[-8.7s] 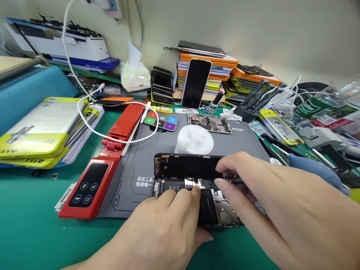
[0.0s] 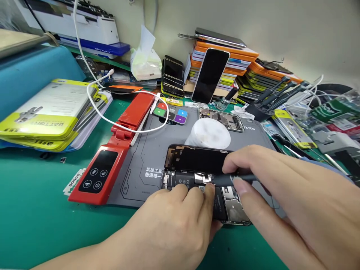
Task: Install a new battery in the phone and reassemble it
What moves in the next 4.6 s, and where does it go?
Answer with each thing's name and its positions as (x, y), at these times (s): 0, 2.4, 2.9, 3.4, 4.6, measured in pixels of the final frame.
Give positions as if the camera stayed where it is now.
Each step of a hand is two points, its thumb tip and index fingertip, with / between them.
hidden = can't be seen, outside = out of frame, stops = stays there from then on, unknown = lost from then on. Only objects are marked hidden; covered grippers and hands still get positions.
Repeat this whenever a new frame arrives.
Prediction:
gray precision screwdriver: (243, 178) (266, 133) (272, 161) (282, 210) (277, 208)
right hand: (233, 177)/(226, 174) (251, 128)/(253, 130) unknown

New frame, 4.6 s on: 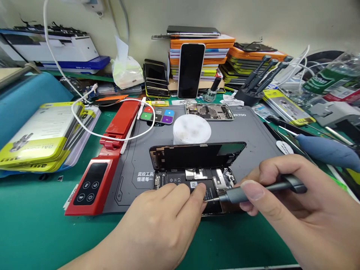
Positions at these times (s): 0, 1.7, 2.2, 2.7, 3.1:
gray precision screwdriver: (259, 191) (236, 165) (224, 162) (219, 160) (215, 159)
left hand: (194, 203)/(205, 188) (202, 201)/(203, 175) (202, 201)/(201, 175) (197, 199)/(201, 179) (194, 202)/(200, 182)
right hand: (237, 176)/(256, 183) (215, 162)/(230, 161) (207, 159)/(216, 159) unknown

